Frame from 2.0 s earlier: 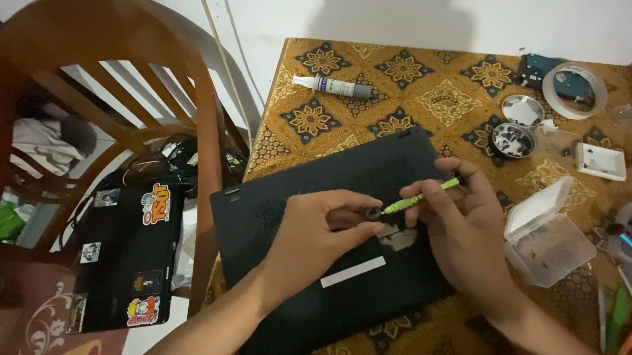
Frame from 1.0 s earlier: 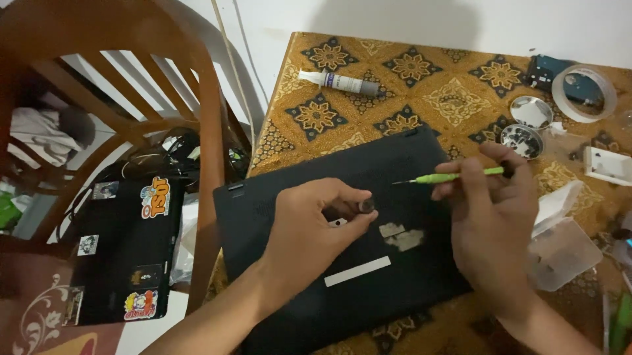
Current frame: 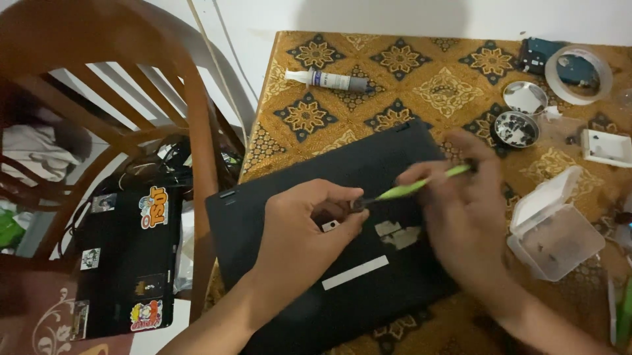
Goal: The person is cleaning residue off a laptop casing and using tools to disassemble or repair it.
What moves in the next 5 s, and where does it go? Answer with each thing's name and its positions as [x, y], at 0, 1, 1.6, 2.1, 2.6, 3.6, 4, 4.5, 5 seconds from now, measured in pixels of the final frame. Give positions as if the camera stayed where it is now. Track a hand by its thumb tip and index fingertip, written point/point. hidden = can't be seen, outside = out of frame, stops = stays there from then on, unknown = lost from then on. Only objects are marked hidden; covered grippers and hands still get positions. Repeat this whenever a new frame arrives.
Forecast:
green precision screwdriver: [420, 183] [423, 190] [441, 175] [377, 182] [367, 193] [350, 194] [344, 204] [340, 201] [334, 199]
small dark ring magnet: [357, 205] [360, 207] [348, 196] [318, 191] [318, 191] [296, 161] stops
left hand: [366, 215]/[364, 195] [365, 216]/[364, 198] [356, 206]/[355, 187] [324, 203]/[329, 185] [302, 184]/[317, 170] [296, 166]/[301, 158] [295, 167]/[301, 157] stops
right hand: [437, 173]/[444, 140] [431, 173]/[438, 147] [456, 156]/[466, 139] [381, 154]/[406, 142] [362, 183]/[357, 196] [337, 217]/[359, 175] [338, 225]/[347, 185] [334, 220]/[350, 185] [337, 218]/[341, 177]

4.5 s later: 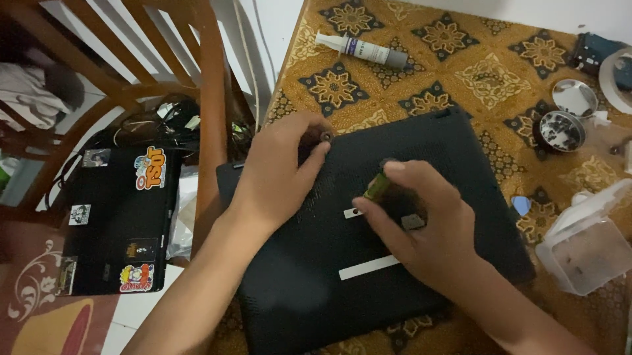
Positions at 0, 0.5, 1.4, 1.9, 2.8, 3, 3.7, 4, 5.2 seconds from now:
green precision screwdriver: [376, 187] [374, 185] [380, 185] [448, 169] outside outside outside [605, 263] [620, 277]
small dark ring magnet: [326, 137] [325, 137] [325, 137] [347, 148] [363, 167] [363, 167] [364, 168] [365, 171] [356, 174]
left hand: [326, 144]/[333, 128] [326, 143]/[333, 128] [324, 143]/[334, 131] [352, 157]/[352, 140] [359, 175]/[367, 157] [361, 177]/[368, 158] [362, 178]/[368, 159] [366, 182]/[370, 164] [354, 179]/[355, 170]
right hand: [363, 208]/[394, 171] [370, 206]/[390, 161] [373, 205]/[402, 167] [435, 178]/[495, 141] outside [625, 250]/outside [615, 291]/outside [596, 291]/outside [598, 307]/outside

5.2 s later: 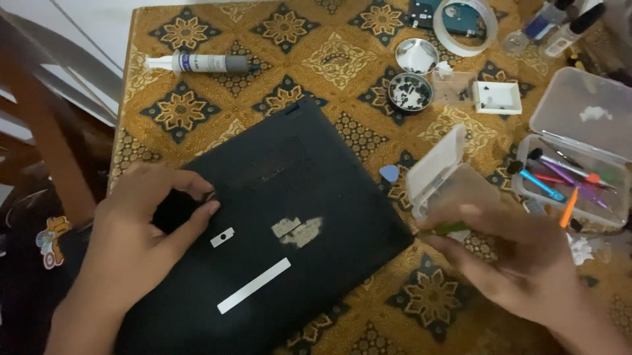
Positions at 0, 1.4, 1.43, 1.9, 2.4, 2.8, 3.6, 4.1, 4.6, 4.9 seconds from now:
green precision screwdriver: [452, 228] [444, 218] stops
left hand: [209, 204]/[208, 194] [209, 205]/[196, 208] stops
right hand: [450, 259]/[460, 203] [439, 247]/[462, 186] [437, 248]/[461, 189] [436, 238]/[454, 179] [440, 239]/[456, 185] [428, 244]/[457, 198] [439, 242]/[460, 191] [431, 241]/[458, 187] [433, 246]/[460, 186] [438, 246]/[463, 188]

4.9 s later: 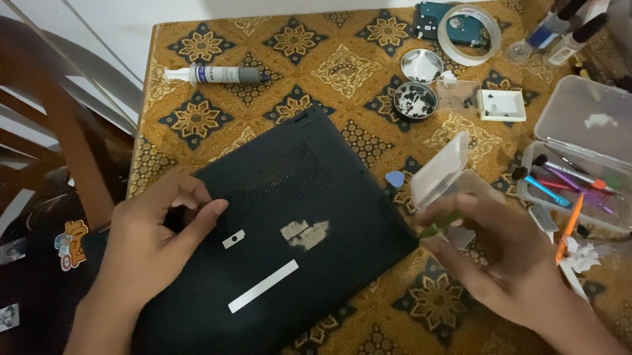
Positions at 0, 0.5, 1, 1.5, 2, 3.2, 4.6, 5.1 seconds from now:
green precision screwdriver: [442, 222] [473, 209] [446, 224] [439, 232] [439, 228] [438, 227] hidden [330, 61]
left hand: [219, 207]/[210, 209] [219, 207]/[209, 206] [218, 207]/[207, 209] [218, 206]/[209, 208] [220, 206]/[209, 208] [219, 205]/[210, 208] [288, 103]/[270, 107] [298, 111]/[285, 126]
right hand: [441, 249]/[463, 191] [459, 238]/[506, 175] [422, 257]/[418, 236] [427, 269]/[418, 231] [425, 253]/[421, 225] [423, 237]/[421, 231] [493, 108]/[455, 112] [315, 79]/[327, 32]

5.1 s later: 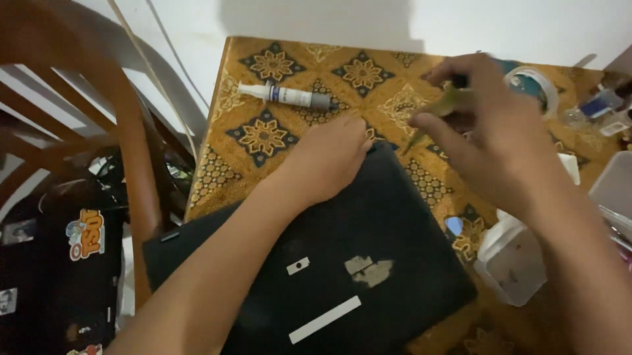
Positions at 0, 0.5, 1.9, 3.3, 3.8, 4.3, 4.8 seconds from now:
green precision screwdriver: [434, 110] [522, 186] [549, 335] [128, 222] hidden hidden hidden
left hand: [370, 144]/[354, 156] [358, 140]/[336, 151] [199, 205]/[161, 233] [148, 263]/[112, 275] [162, 260]/[123, 268] [147, 254]/[141, 254] [154, 236]/[165, 211]
right hand: [416, 124]/[436, 82] [495, 196]/[520, 156] [532, 320]/[533, 250] [122, 236]/[120, 214] [146, 218]/[149, 249] [181, 239]/[171, 263] [141, 241]/[111, 231]

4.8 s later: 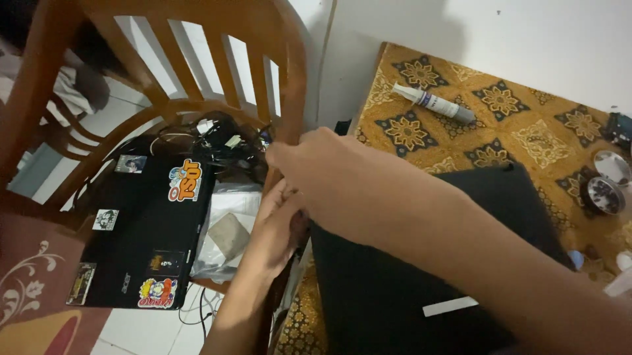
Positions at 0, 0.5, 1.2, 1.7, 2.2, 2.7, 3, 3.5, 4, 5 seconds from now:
left hand: [309, 192]/[317, 174] [303, 189]/[310, 173] [312, 201]/[317, 188] [302, 202]/[302, 207] [317, 202]/[319, 197] [321, 199]/[316, 198] [320, 199]/[314, 191] [317, 203]/[317, 197] [317, 194]/[314, 205] [291, 167]/[298, 174]
right hand: [315, 191]/[286, 176] [308, 191]/[294, 192] [325, 174]/[305, 182] [306, 176]/[292, 164] [363, 175]/[357, 172] [361, 173]/[353, 176] [356, 182]/[350, 175] [372, 163]/[350, 173] [377, 175]/[371, 187] [374, 173]/[372, 193]

